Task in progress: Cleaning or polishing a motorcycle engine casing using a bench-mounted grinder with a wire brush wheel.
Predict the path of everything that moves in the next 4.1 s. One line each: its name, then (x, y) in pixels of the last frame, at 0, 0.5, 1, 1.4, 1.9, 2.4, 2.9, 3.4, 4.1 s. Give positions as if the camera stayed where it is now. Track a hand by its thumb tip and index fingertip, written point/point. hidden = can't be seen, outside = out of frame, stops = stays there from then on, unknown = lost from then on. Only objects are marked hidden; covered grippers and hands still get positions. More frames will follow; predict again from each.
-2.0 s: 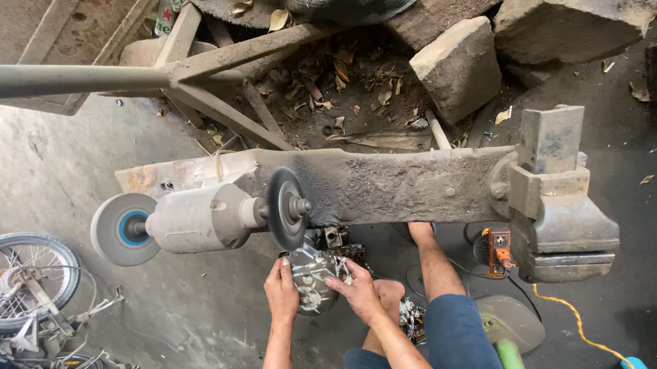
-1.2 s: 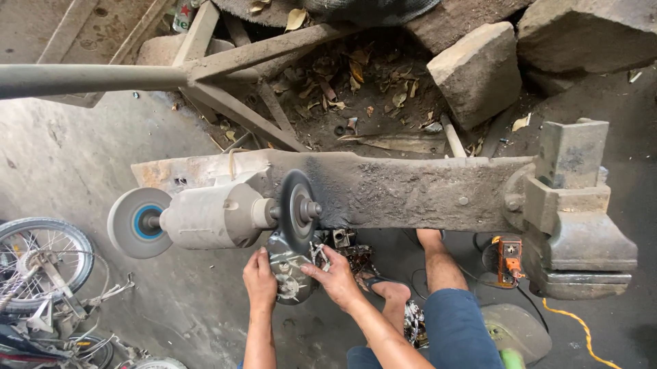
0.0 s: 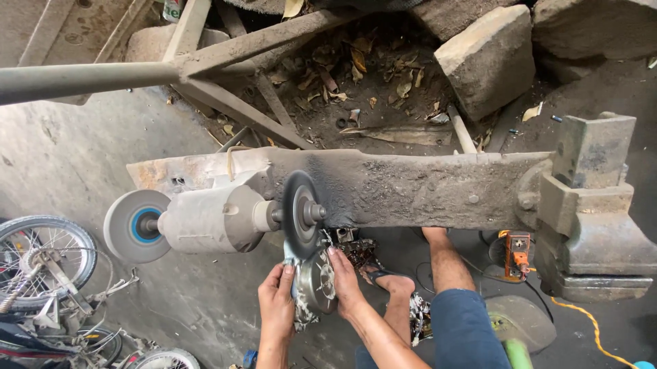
left hand: (289, 269)/(298, 265) (287, 270)/(299, 267) (290, 273)/(304, 269) (314, 317)/(306, 303) (311, 301)/(303, 282) (308, 279)/(308, 266) (294, 282)/(298, 266) (297, 287)/(301, 270) (295, 260)/(305, 248)
right hand: (333, 252)/(323, 252) (331, 253)/(318, 253) (342, 255)/(329, 260) (339, 268)/(339, 261) (336, 266)/(324, 261) (340, 266)/(328, 270) (337, 273)/(338, 269) (334, 258)/(330, 243) (342, 254)/(330, 255)

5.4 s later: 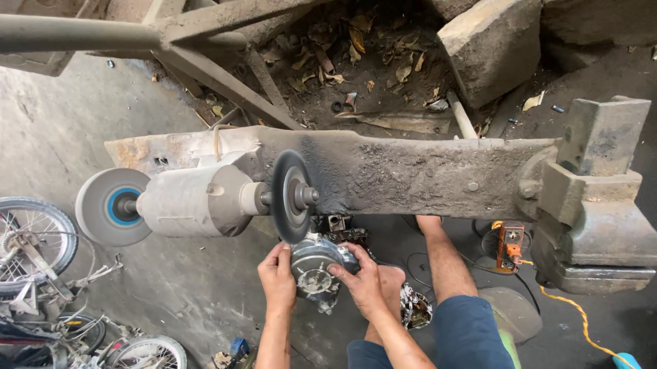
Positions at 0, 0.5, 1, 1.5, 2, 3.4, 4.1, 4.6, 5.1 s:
silver motorcycle engine casing: (319, 270) (314, 269) (307, 272) (314, 276) (309, 267) (319, 268) (303, 263) (316, 256) (300, 262)
left hand: (287, 250)/(290, 243) (283, 248)/(289, 242) (277, 251)/(284, 245) (287, 261)/(293, 249) (276, 252)/(288, 242) (291, 269)/(289, 245) (267, 255)/(277, 244) (283, 243)/(291, 233) (262, 254)/(272, 243)
right hand: (330, 270)/(338, 248) (326, 274)/(335, 253) (320, 278)/(327, 258) (321, 292)/(325, 263) (313, 279)/(318, 251) (332, 285)/(338, 247) (307, 282)/(322, 248) (323, 279)/(336, 248) (304, 282)/(314, 251)

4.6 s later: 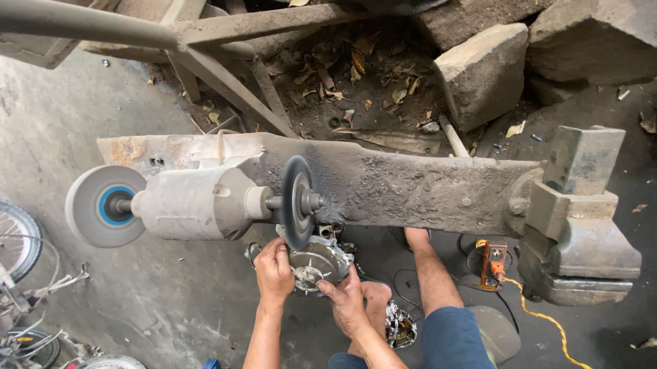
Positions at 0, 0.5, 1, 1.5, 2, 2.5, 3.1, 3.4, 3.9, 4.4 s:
silver motorcycle engine casing: (313, 264) (297, 270) (294, 265) (315, 268) (330, 284) (335, 266) (332, 264) (331, 267) (330, 268) (320, 265)
left hand: (282, 250)/(289, 240) (260, 260)/(269, 249) (260, 251)/(269, 243) (283, 252)/(290, 243) (297, 298)/(293, 269) (289, 258)/(300, 253) (291, 247)/(297, 236) (287, 249)/(298, 239) (287, 251)/(296, 239) (277, 242)/(283, 234)
right hand: (319, 288)/(331, 257) (301, 290)/(311, 260) (303, 275)/(308, 254) (321, 286)/(327, 259) (350, 300)/(342, 267) (351, 290)/(356, 257) (348, 290)/(357, 247) (346, 290)/(351, 258) (344, 294)/(350, 260) (333, 285)/(339, 255)

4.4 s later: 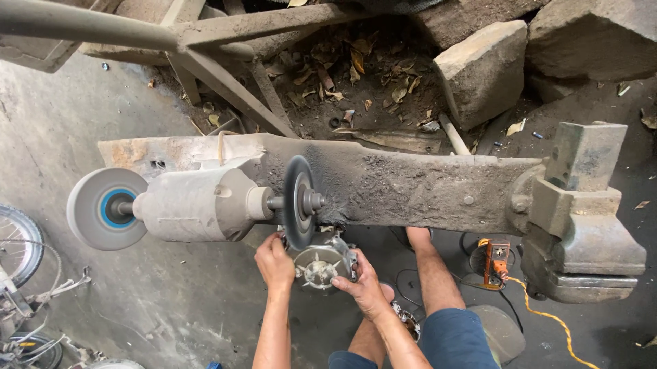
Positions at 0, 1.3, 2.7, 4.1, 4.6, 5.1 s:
silver motorcycle engine casing: (320, 264) (315, 265) (309, 266) (299, 268) (289, 265) (313, 288)
left hand: (277, 242)/(283, 234) (271, 247)/(280, 238) (267, 245)/(271, 239) (256, 259)/(263, 253) (242, 255)/(254, 257) (273, 280)/(287, 278)
right hand: (334, 284)/(340, 254) (331, 284)/(335, 256) (325, 284)/(327, 256) (312, 278)/(315, 254) (305, 273)/(306, 247) (335, 275)/(322, 256)

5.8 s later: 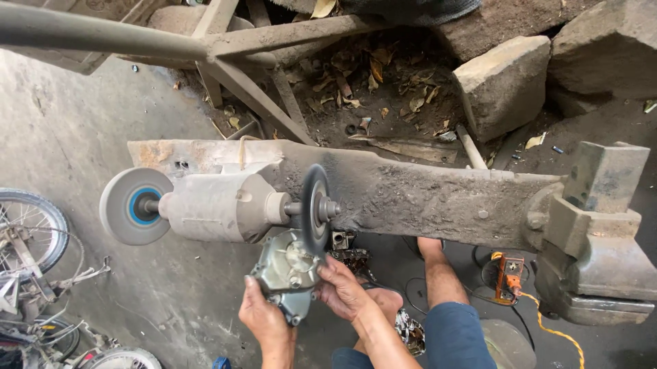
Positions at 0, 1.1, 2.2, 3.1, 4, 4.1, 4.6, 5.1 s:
silver motorcycle engine casing: (288, 272) (288, 267) (297, 272) (311, 276) (297, 266) (298, 266) (293, 275) (289, 267)
left hand: (246, 282)/(268, 277) (249, 272)/(274, 270) (258, 256)/(274, 268) (281, 255)/(292, 271) (257, 266)/(272, 263) (260, 263)/(275, 261) (262, 291)/(276, 283) (255, 275)/(267, 270)
right hand: (319, 271)/(307, 255) (316, 272)/(306, 263) (319, 276)/(312, 267) (334, 275)/(317, 272) (321, 268)/(316, 264) (324, 267)/(318, 262) (312, 278)/(305, 265) (322, 265)/(318, 261)

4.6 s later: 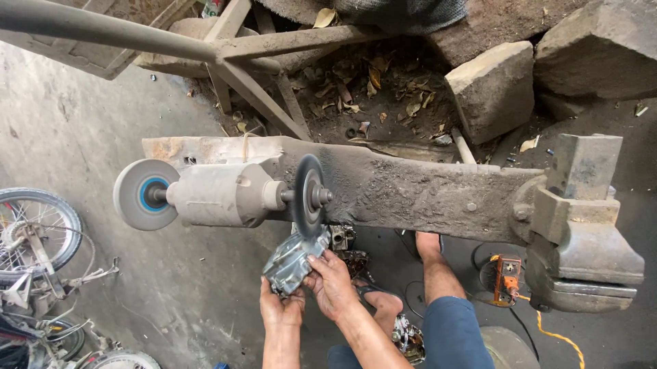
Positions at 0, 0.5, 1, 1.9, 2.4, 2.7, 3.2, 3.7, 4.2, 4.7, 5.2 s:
silver motorcycle engine casing: (294, 260) (290, 251) (313, 247) (314, 248) (289, 251) (296, 255) (289, 264) (282, 268) (306, 272) (319, 272) (321, 257)
left hand: (264, 277)/(277, 271) (257, 254)/(269, 252) (292, 240)/(295, 244) (286, 259)/(290, 253) (247, 263)/(274, 260) (269, 257)/(286, 254) (264, 281)/(284, 272) (260, 295)/(271, 276) (290, 307)/(281, 278) (305, 308)/(295, 274) (299, 265)/(294, 247)
right hand: (311, 258)/(306, 247) (322, 252)/(319, 249) (337, 259)/(333, 257) (336, 257)/(336, 255) (306, 253)/(305, 239) (301, 258)/(306, 242) (300, 262)/(297, 246) (306, 274)/(301, 255) (324, 294)/(320, 265) (336, 279)/(338, 248) (331, 267)/(342, 249)

